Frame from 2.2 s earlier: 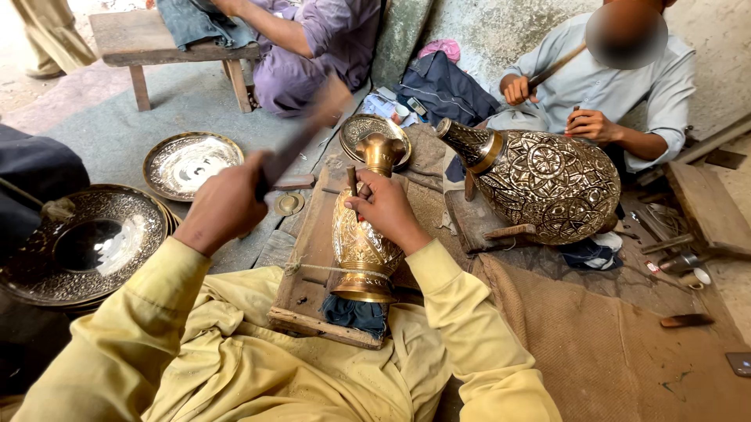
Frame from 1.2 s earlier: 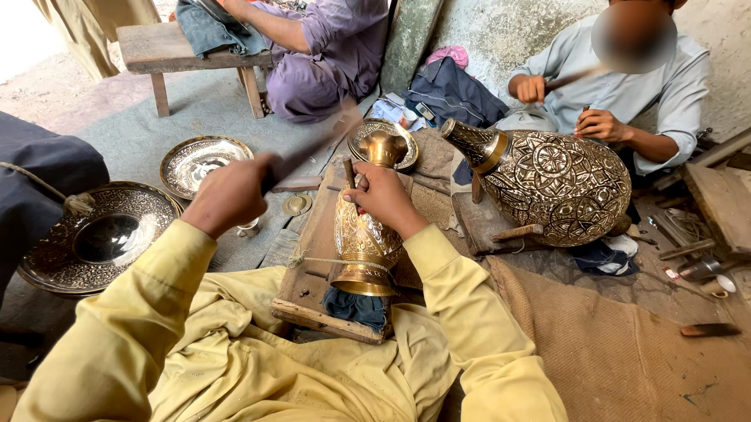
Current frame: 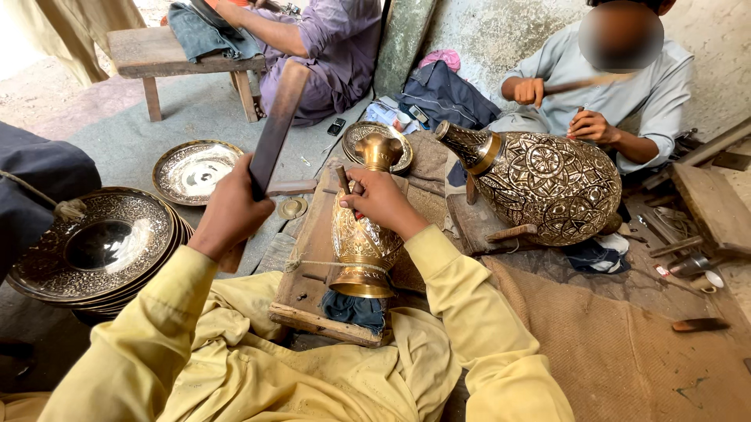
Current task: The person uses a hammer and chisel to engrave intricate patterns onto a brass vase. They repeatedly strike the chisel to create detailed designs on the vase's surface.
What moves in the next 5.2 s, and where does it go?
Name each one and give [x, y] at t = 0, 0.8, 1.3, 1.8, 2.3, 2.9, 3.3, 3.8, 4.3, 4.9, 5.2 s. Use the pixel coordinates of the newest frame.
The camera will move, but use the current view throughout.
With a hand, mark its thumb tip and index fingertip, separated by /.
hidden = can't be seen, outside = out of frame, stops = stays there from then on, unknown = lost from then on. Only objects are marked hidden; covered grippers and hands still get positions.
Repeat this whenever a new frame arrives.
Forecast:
wooden striking bar: [263, 166] [249, 166] [252, 194] [258, 183] [262, 182] [261, 200] [268, 192] [264, 193] [257, 194] [262, 205] [261, 205]
left hand: [267, 195]/[263, 154] [270, 204]/[251, 164] [270, 222]/[246, 177] [262, 209]/[259, 158] [262, 212]/[264, 172] [254, 225]/[269, 181] [264, 216]/[274, 176] [265, 220]/[273, 172] [270, 215]/[260, 175] [259, 223]/[267, 185] [259, 223]/[263, 181]

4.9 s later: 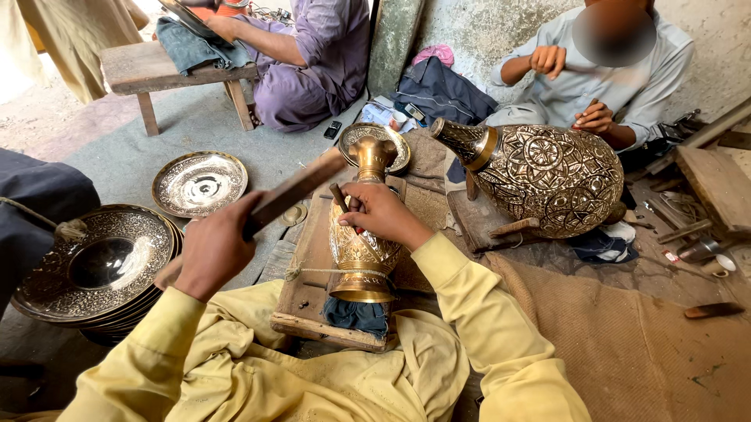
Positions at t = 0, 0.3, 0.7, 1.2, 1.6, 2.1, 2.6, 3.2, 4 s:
wooden striking bar: [255, 218] [254, 218] [258, 230] [258, 228] [246, 212] [244, 211] [244, 212] [260, 214] [264, 235]

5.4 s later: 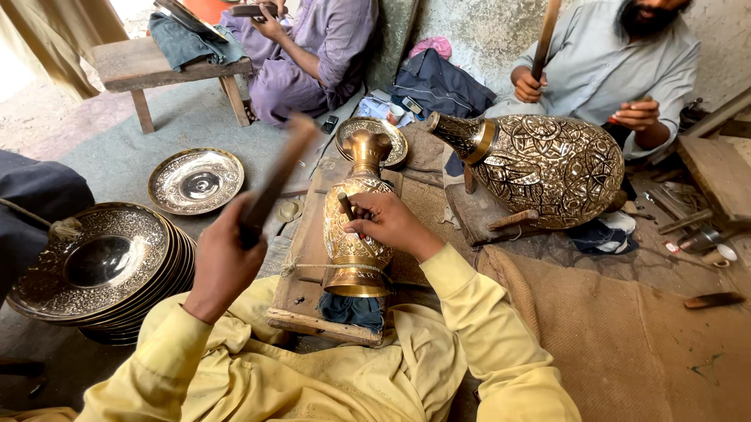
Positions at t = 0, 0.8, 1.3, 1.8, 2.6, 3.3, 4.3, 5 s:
wooden striking bar: [256, 213] [260, 207] [240, 186] [267, 206] [265, 205] [279, 227] [275, 231] [270, 211]
small metal chisel: [350, 213] [353, 214] [356, 212] [356, 214] [358, 217] [359, 220] stops
left hand: [263, 234]/[254, 190] [268, 226]/[259, 186] [267, 219]/[247, 185] [271, 228]/[264, 185] [269, 226]/[264, 189] [265, 240]/[282, 201] [257, 240]/[278, 205] [282, 231]/[264, 192]
right hand: [346, 227]/[344, 212] [348, 230]/[346, 214] [350, 226]/[348, 211] [351, 230]/[348, 213] [352, 232]/[351, 217] [353, 236]/[354, 219] stops

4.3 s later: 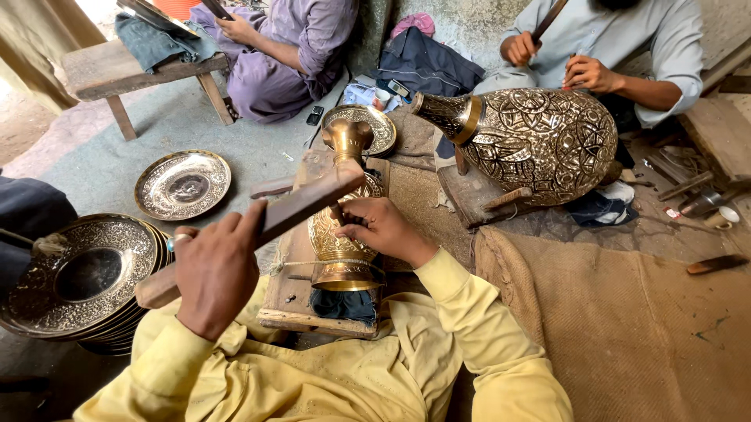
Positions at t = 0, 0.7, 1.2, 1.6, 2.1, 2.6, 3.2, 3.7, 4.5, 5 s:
wooden striking bar: [256, 232] [244, 214] [242, 212] [257, 229] [254, 235] [258, 241] [255, 233] [258, 242] [232, 320] [238, 327]
left hand: [239, 243]/[256, 206] [261, 232]/[238, 194] [264, 231]/[242, 193] [253, 245]/[259, 202] [243, 248]/[261, 209] [250, 250]/[269, 211] [251, 248]/[269, 209] [255, 255]/[273, 218] [235, 346]/[227, 308] [236, 348]/[242, 314]
right hand: [334, 234]/[336, 217] [337, 235]/[337, 219] [340, 235]/[339, 220] [341, 235]/[342, 220] [342, 236]/[342, 222] [343, 241]/[345, 228] [347, 239]/[349, 229] [350, 243]/[348, 232] [427, 313]/[454, 312] [551, 345]/[560, 356]

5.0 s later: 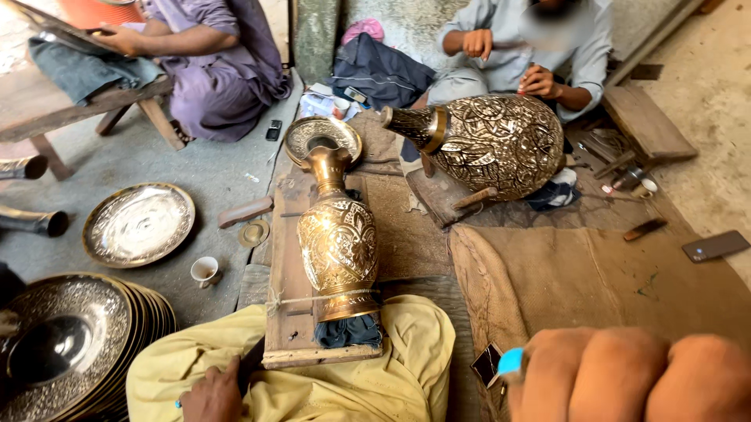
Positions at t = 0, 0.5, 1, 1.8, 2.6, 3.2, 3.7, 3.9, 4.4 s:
wooden striking bar: [241, 373] [236, 386] [236, 386] [251, 383] [278, 136] [307, 147] [303, 148] [291, 147] [285, 144]
small metal chisel: hidden [411, 229] [390, 234] [384, 216] [383, 221] [381, 223] [379, 219] stops
left hand: [236, 390]/[235, 353] [277, 261]/[271, 238] [302, 237]/[299, 227] [250, 412]/[246, 377] [327, 175]/[360, 144] [365, 178]/[369, 158] [357, 180]/[355, 161] [355, 172]/[355, 156] [341, 175]/[342, 157]
right hand: [561, 365]/[570, 373] [401, 221]/[402, 215] [382, 237]/[379, 226] [371, 213]/[384, 200] [368, 214]/[380, 214] [368, 216]/[379, 216] [365, 216]/[376, 214] [364, 216]/[375, 214] [359, 216]/[370, 213]

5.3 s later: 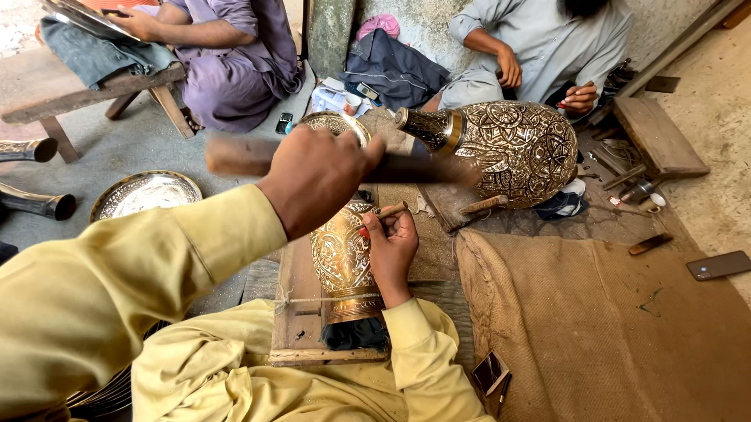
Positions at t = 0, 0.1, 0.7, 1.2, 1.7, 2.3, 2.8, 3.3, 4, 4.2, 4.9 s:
wooden striking bar: [338, 163] [324, 161] [348, 162] [343, 158] [328, 154] [287, 173] [286, 177] [304, 165] [296, 157] [286, 169] [271, 193]
small metal chisel: [386, 215] [385, 216] [382, 214] [377, 213] [372, 212] [364, 211] [360, 209] [359, 205] [354, 205] [355, 203] [349, 207]
left hand: [354, 170]/[358, 153] [351, 172]/[350, 158] [345, 169]/[353, 154] [333, 169]/[342, 156] [313, 168]/[326, 151] [308, 172]/[320, 153] [303, 168]/[310, 153] [295, 171]/[313, 143] [283, 176]/[298, 155] [282, 177]/[294, 158] [273, 188]/[280, 172]
right hand: [368, 216]/[378, 216] [368, 215]/[378, 215] [363, 215]/[374, 214] [361, 216]/[370, 215] [356, 215]/[365, 213] [351, 214]/[360, 211] [347, 214]/[356, 210] [344, 213]/[352, 210] [341, 215]/[349, 212] [341, 216]/[348, 210] [337, 218]/[343, 214]

